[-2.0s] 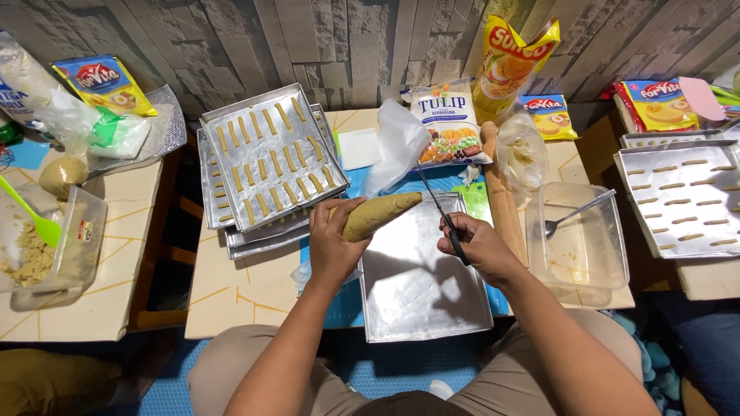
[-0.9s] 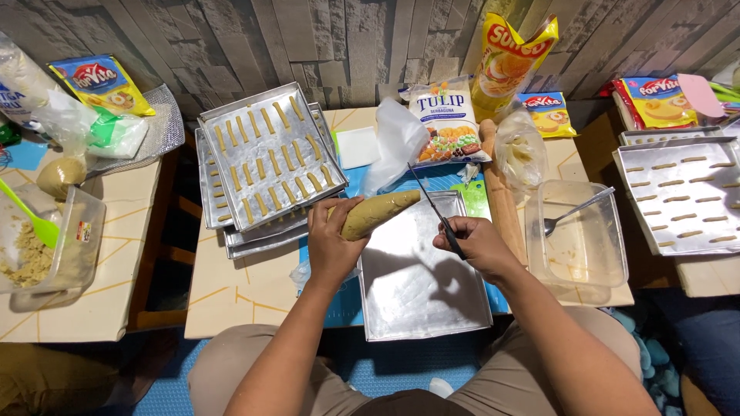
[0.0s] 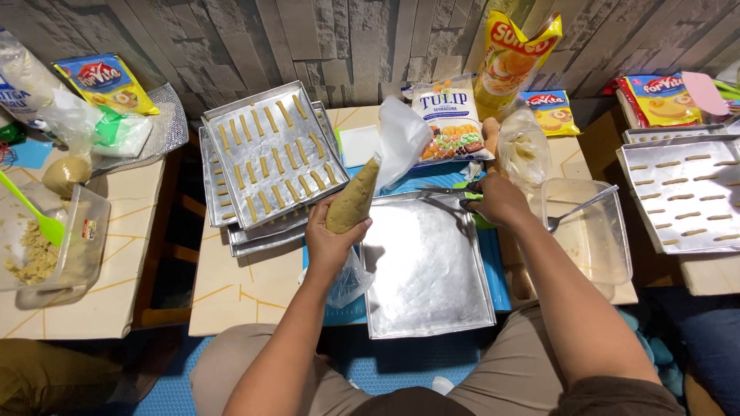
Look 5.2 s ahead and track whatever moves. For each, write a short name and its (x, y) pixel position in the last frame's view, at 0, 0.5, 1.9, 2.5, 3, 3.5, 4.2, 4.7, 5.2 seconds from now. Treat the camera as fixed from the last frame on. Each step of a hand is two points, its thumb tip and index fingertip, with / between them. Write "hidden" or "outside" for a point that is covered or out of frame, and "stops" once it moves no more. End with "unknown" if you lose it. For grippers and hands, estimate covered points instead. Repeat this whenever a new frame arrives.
dough-filled plastic piping bag: (350, 205) (355, 206) (397, 253) (398, 248) (401, 255) stops
left hand: (377, 226)/(348, 196) (381, 225)/(354, 201) (361, 207)/(389, 203) (403, 219)/(388, 203) (407, 223)/(404, 217) (395, 219)/(403, 229) (388, 213)/(396, 231) stops
right hand: (468, 208)/(476, 193) (456, 187)/(460, 181) (389, 282)/(404, 259) (392, 276)/(406, 258) (394, 290)/(401, 253) (395, 290)/(402, 253) (391, 293)/(398, 258) stops

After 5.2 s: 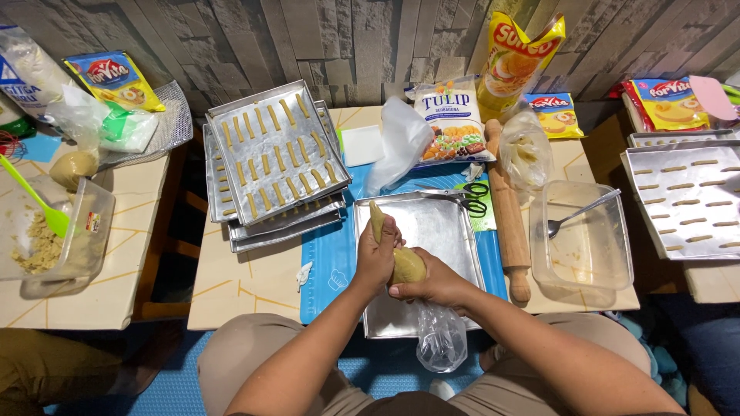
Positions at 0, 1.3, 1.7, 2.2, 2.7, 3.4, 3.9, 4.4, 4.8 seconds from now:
dough-filled plastic piping bag: (400, 257) (393, 259) (404, 235) (406, 233) (424, 241) (435, 236) (440, 239) (459, 233) (455, 228)
left hand: (388, 214)/(395, 235) (371, 211)/(385, 228) (417, 232)/(396, 209) (438, 268)/(413, 230) (443, 291)/(408, 231) (448, 288)/(408, 235) (445, 302)/(442, 282) (459, 294)/(449, 285) (440, 264)/(438, 279)
right hand: (390, 293)/(397, 259) (388, 292)/(389, 259) (395, 269)/(401, 238) (410, 241)/(414, 228) (400, 263)/(411, 230) (413, 235)/(424, 227) (419, 234)/(433, 220) (450, 201)/(459, 196) (452, 201)/(459, 196)

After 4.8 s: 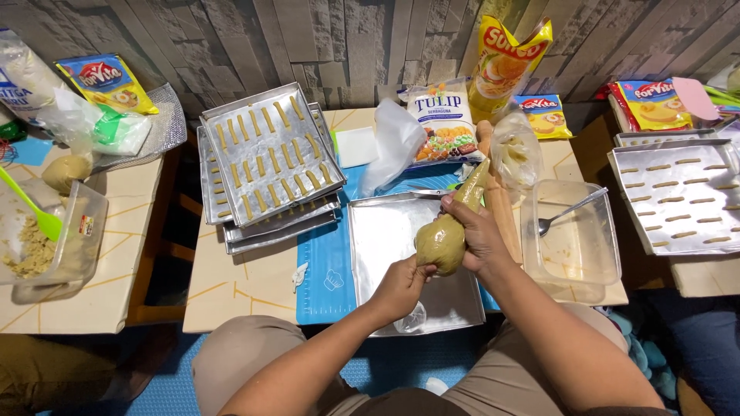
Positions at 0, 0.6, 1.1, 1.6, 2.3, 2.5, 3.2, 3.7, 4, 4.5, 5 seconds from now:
dough-filled plastic piping bag: (447, 229) (444, 235) (443, 236) (426, 242) (422, 253) (419, 252) (411, 262) (397, 254) (393, 252) stops
left hand: (434, 265)/(431, 280) (425, 272)/(426, 288) (422, 277)/(426, 291) (449, 309)/(430, 271) (442, 312)/(433, 289) (449, 310)/(439, 294) (432, 297)/(419, 313) (424, 281)/(420, 298) (425, 280)/(424, 298) stops
right hand: (445, 202)/(451, 198) (428, 207)/(441, 202) (426, 211)/(440, 208) (400, 241)/(413, 227) (395, 251)/(409, 236) (394, 244)/(405, 229) (391, 236)/(401, 237) (378, 240)/(386, 231) (372, 234)/(385, 229) stops

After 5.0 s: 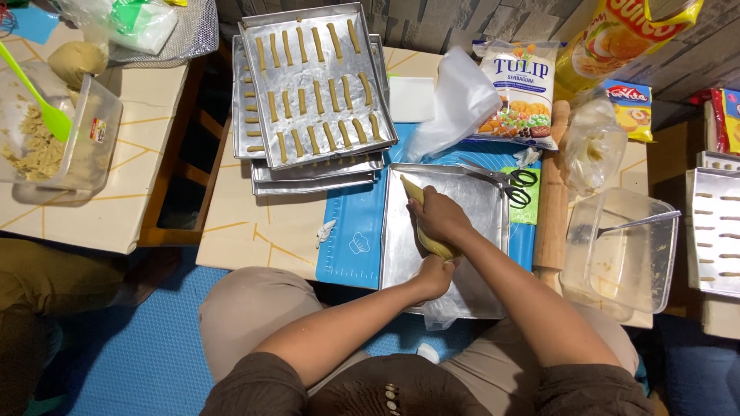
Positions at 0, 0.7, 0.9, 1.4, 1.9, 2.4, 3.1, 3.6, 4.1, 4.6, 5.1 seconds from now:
dough-filled plastic piping bag: (425, 224) (426, 228) (427, 229) (429, 233) (429, 238) (430, 240) (448, 244) (466, 265) (477, 286) (510, 281) (479, 278)
left hand: (455, 264)/(452, 278) (457, 266)/(456, 278) (460, 269)/(456, 281) (462, 275)/(458, 287) (464, 278)/(459, 289) (468, 280)/(462, 292) (480, 291)/(465, 298) (462, 319)/(458, 324) (455, 328)/(445, 329) (492, 327)/(481, 329) (475, 328)/(467, 335)
right hand: (411, 201)/(425, 205) (414, 203)/(424, 209) (413, 205)/(424, 211) (415, 209)/(424, 216) (415, 216)/(424, 223) (415, 219)/(423, 225) (426, 216)/(435, 220) (459, 250)/(466, 232) (478, 267)/(485, 256) (504, 263)/(513, 242) (455, 253)/(470, 237)

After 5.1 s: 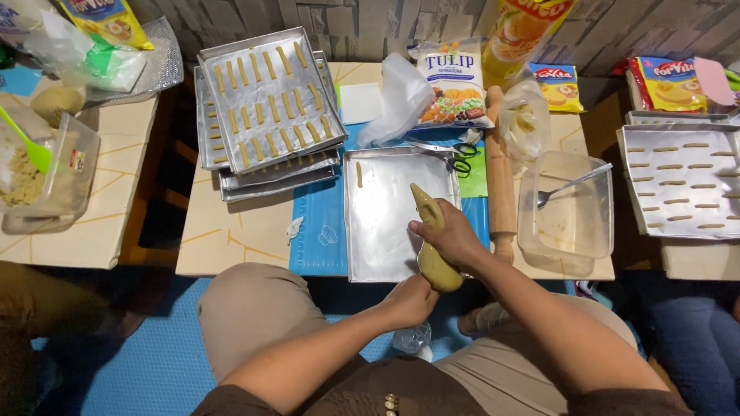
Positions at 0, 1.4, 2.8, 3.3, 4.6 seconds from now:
dough-filled plastic piping bag: (435, 245) (403, 221) (396, 203) (399, 207) (405, 218)
left hand: (436, 289)/(433, 300) (430, 255)/(426, 264) (422, 234)/(420, 247) (425, 239)/(424, 252) (430, 248)/(431, 260)
right hand: (410, 225)/(423, 212) (380, 189)/(394, 192) (381, 170)/(396, 181) (383, 173)/(396, 185) (385, 185)/(396, 198)

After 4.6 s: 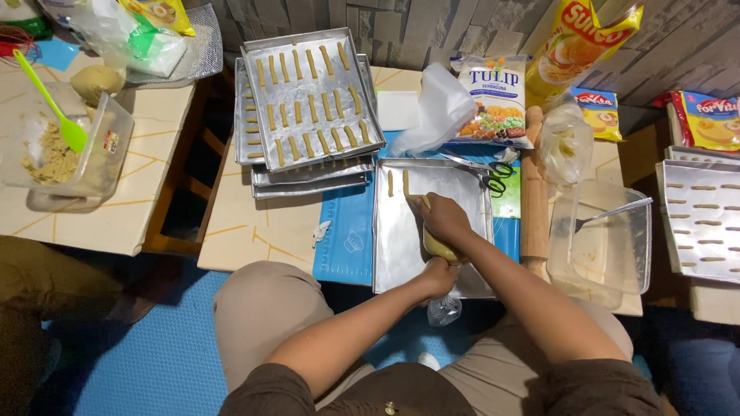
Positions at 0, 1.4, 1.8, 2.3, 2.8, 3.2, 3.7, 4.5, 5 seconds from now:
dough-filled plastic piping bag: (432, 233) (445, 213) (456, 210) (476, 218) (463, 213) (477, 208) (456, 194) (460, 198) (462, 198)
left hand: (454, 267)/(454, 278) (449, 255)/(443, 263) (448, 255)/(438, 234) (442, 257)/(443, 243) (457, 259)/(445, 250) (481, 265)/(466, 246) (453, 236)/(448, 249) (446, 246)/(435, 256) (442, 252)/(433, 259)
right hand: (418, 199)/(426, 213) (424, 219)/(447, 186) (443, 206)/(465, 180) (462, 198)/(473, 194) (440, 190)/(461, 187) (481, 164)/(487, 176) (434, 215)/(457, 174) (444, 198)/(455, 179) (448, 201)/(458, 180)

